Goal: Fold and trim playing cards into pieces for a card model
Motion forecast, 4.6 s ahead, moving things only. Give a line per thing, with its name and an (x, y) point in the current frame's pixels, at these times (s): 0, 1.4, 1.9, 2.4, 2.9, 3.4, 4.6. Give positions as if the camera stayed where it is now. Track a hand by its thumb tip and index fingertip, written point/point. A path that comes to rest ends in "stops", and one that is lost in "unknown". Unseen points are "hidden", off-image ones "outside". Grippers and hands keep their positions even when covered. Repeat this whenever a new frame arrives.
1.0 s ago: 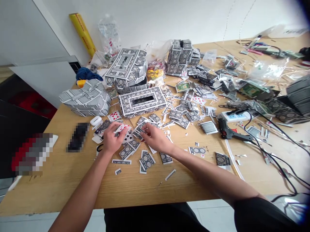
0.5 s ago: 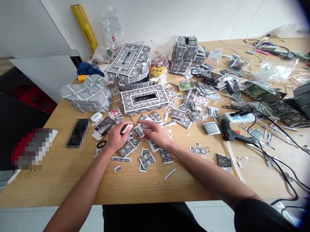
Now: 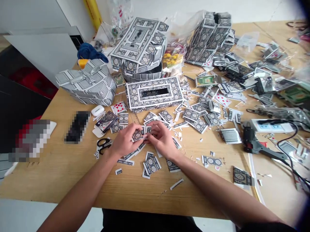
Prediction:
black clubs playing card: (139, 134) (146, 119) (145, 121) (149, 121) stops
left hand: (142, 135)/(143, 131) (140, 121)/(141, 117) (144, 126)/(142, 126) (144, 123)/(141, 127) (143, 124)/(138, 128) (142, 121)/(139, 126) (142, 122)/(141, 122)
right hand: (146, 135)/(148, 126) (152, 118)/(153, 116) (147, 123)/(151, 118) (154, 117)/(153, 116) (148, 121)/(151, 117) (149, 121)/(153, 123) (151, 120)/(151, 120)

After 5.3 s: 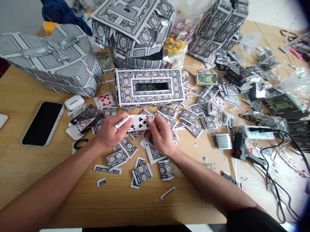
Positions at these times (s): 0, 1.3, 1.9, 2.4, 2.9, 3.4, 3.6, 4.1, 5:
folded red-suit playing card: (123, 122) (120, 121) (119, 123) (119, 124) (122, 120) (121, 121) (121, 121) (124, 123) (131, 122)
black clubs playing card: (140, 122) (140, 120) (139, 123) (142, 122) (141, 126) (139, 129) (138, 128) (135, 132) (138, 132)
left hand: (131, 120)/(128, 127) (130, 119)/(125, 126) (132, 124)/(128, 129) (131, 122)/(129, 126) (131, 118)/(130, 106) (131, 118)/(131, 114) (131, 118)/(131, 114) (132, 122)/(140, 116) (133, 125)/(143, 114)
right hand: (147, 120)/(152, 127) (148, 121)/(153, 122) (140, 126)/(146, 124) (139, 130)/(145, 126) (138, 131)/(142, 126) (135, 134)/(139, 132) (135, 134)/(140, 131) (135, 133)/(138, 134) (138, 132)/(134, 130)

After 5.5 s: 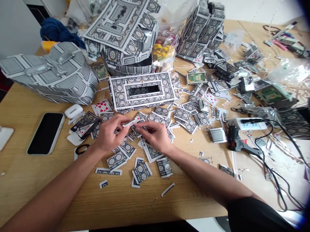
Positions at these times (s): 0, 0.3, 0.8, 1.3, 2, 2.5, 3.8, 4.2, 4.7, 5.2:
folded red-suit playing card: (131, 122) (131, 126) (127, 120) (128, 120) (130, 127) (128, 126) (126, 132) (126, 133) (126, 131) (122, 126)
black clubs playing card: (136, 130) (136, 130) (139, 125) (139, 124) (136, 128) (135, 128) (133, 131) (133, 133) (133, 133) (121, 136)
left hand: (128, 125)/(131, 122) (129, 127)/(133, 124) (128, 123)/(128, 118) (131, 125)/(131, 118) (126, 133)/(127, 122) (126, 134)/(127, 120) (126, 133)/(127, 136) (125, 134)/(124, 138) (127, 134)/(125, 137) (118, 128)/(120, 126)
right hand: (136, 129)/(134, 126) (136, 129)/(134, 126) (134, 135)/(137, 120) (134, 135)/(139, 119) (133, 137)/(136, 122) (131, 138)/(136, 123) (133, 138)/(128, 124) (130, 142)/(127, 125) (131, 140)/(128, 126) (138, 132)/(132, 126)

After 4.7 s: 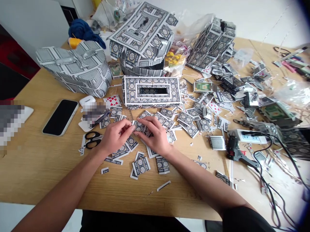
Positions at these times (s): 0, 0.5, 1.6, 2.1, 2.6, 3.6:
folded red-suit playing card: (133, 124) (130, 119) (128, 124) (127, 128) (125, 120) hidden
black clubs playing card: (139, 127) (128, 128) (128, 131) (134, 129) (134, 124) (138, 130)
left hand: (133, 127)/(131, 130) (127, 121)/(128, 118) (122, 122)/(131, 121) (132, 133)/(138, 126) (126, 123)/(127, 129) (140, 139)/(141, 121)
right hand: (136, 133)/(136, 119) (144, 127)/(139, 120) (124, 161)/(119, 149) (141, 125)/(138, 125) (143, 122)/(140, 126) (138, 128)/(139, 122)

